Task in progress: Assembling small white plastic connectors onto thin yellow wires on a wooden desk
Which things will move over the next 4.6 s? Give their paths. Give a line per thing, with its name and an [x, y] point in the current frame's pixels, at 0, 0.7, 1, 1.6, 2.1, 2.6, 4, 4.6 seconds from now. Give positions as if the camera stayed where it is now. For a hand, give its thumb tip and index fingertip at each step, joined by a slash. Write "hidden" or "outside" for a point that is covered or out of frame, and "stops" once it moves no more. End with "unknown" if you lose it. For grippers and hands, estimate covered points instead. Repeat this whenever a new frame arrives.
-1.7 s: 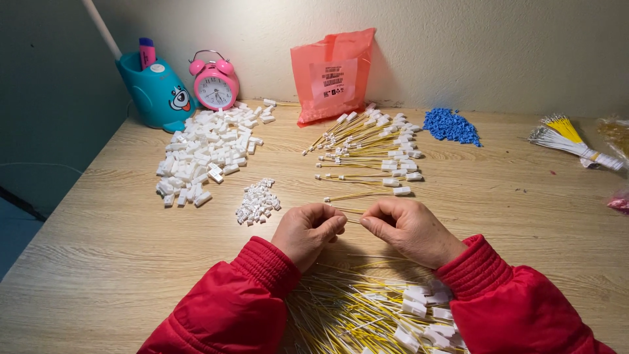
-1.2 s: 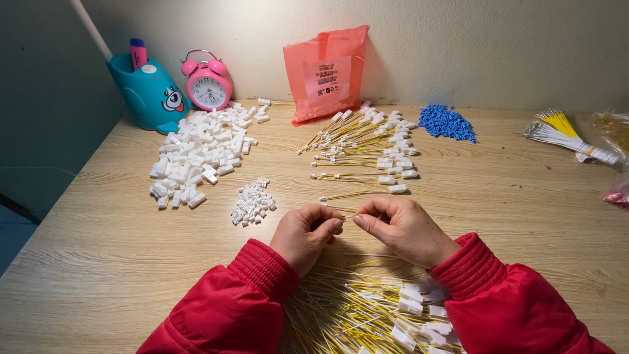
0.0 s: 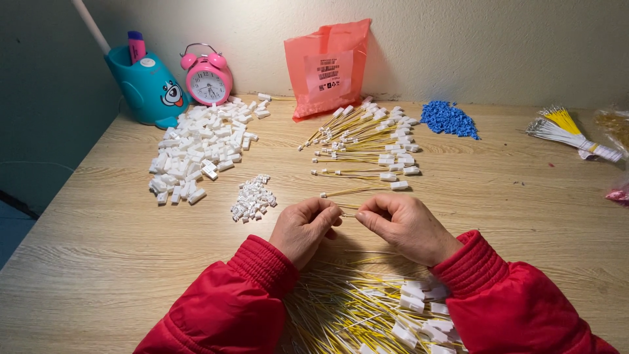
yellow wire pair with white plug: [352, 216] [352, 217] [352, 215] [345, 221] [347, 220] [351, 220] [364, 217] [365, 216]
left hand: [339, 209]/[342, 214] [343, 216]/[345, 216] [345, 216]/[346, 220] [289, 200]/[289, 185] [276, 204]/[273, 202] [287, 207]/[284, 207] [341, 219]/[345, 209] [345, 219]/[342, 202]

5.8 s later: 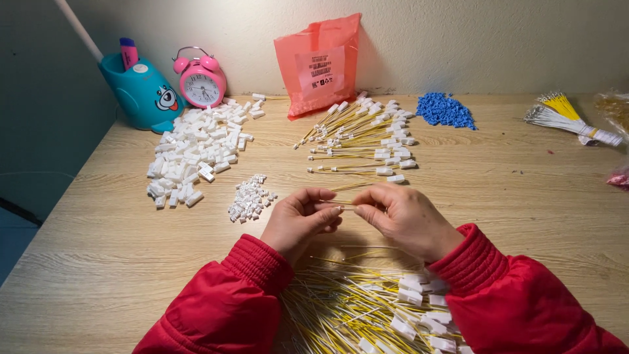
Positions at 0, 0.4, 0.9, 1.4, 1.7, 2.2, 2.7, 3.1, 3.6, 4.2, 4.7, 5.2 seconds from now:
yellow wire pair with white plug: [374, 248] [380, 248] [373, 229] [369, 217] [369, 213] [369, 216] [347, 222] [350, 222] [352, 224] [351, 215] stops
left hand: [340, 211]/[333, 197] [325, 209]/[323, 187] [363, 228]/[352, 196] [359, 225]/[355, 241] [360, 222]/[360, 235] [333, 220]/[334, 225] [342, 224]/[344, 228] [340, 225]/[343, 217] [348, 228]/[347, 215] [344, 218]/[345, 210] [347, 218]/[346, 216] [347, 217]/[347, 218]
right hand: [356, 207]/[349, 205] [408, 256]/[409, 244] [388, 229]/[396, 228] [380, 229]/[375, 192] [390, 202]/[379, 194] [416, 203]/[416, 216] [348, 227]/[339, 225] [359, 223]/[353, 230] [359, 229]/[353, 233] [359, 212]/[354, 215] [358, 215]/[356, 218] [360, 216]/[357, 222]

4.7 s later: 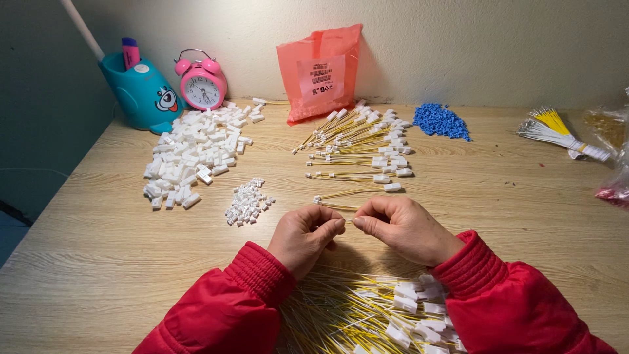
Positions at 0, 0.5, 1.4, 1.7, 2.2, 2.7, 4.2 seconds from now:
left hand: [344, 223]/[343, 220] [345, 221]/[344, 223] [346, 224]/[345, 226] [265, 194]/[267, 187] [274, 199]/[270, 200] [338, 218]/[343, 211] [341, 217]/[347, 212]
right hand: [356, 220]/[354, 223] [358, 221]/[354, 226] [358, 222]/[353, 227] [372, 217]/[371, 221] [368, 216]/[368, 221] [364, 218]/[363, 224] [354, 221]/[356, 227]

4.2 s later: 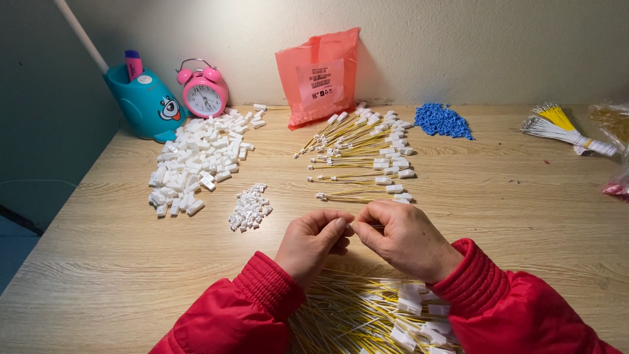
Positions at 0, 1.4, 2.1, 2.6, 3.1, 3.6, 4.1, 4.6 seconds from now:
yellow wire pair with white plug: [353, 226] [339, 231] stops
yellow wire pair with white plug: hidden [370, 283] [382, 281] [384, 247] [374, 227] [366, 234] [354, 226] [354, 229]
small white connector: [349, 225] hidden hidden hidden hidden [324, 207] stops
left hand: [344, 221]/[350, 215] [336, 221]/[334, 201] [344, 227]/[342, 211] [370, 234]/[367, 211] [345, 228]/[345, 236] [344, 236]/[344, 240] [341, 225]/[345, 219] [343, 226]/[343, 227]
right hand: [356, 224]/[359, 231] [401, 315]/[401, 285] [426, 282]/[429, 280] [414, 250]/[409, 242] [419, 234]/[413, 215] [385, 233]/[379, 231] [363, 225]/[361, 230] [361, 229]/[357, 232]

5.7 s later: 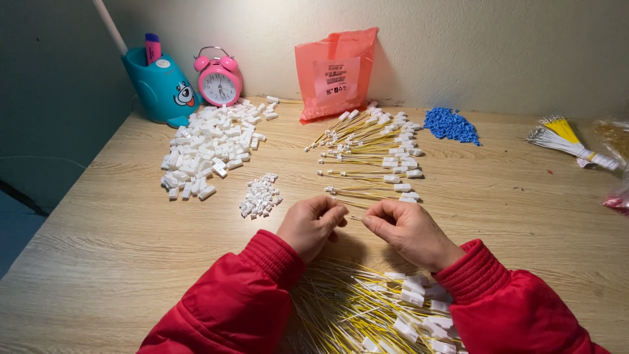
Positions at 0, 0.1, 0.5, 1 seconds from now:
left hand: [345, 211]/[348, 214] [324, 196]/[327, 195] [273, 197]/[273, 189] [279, 198]/[278, 193]

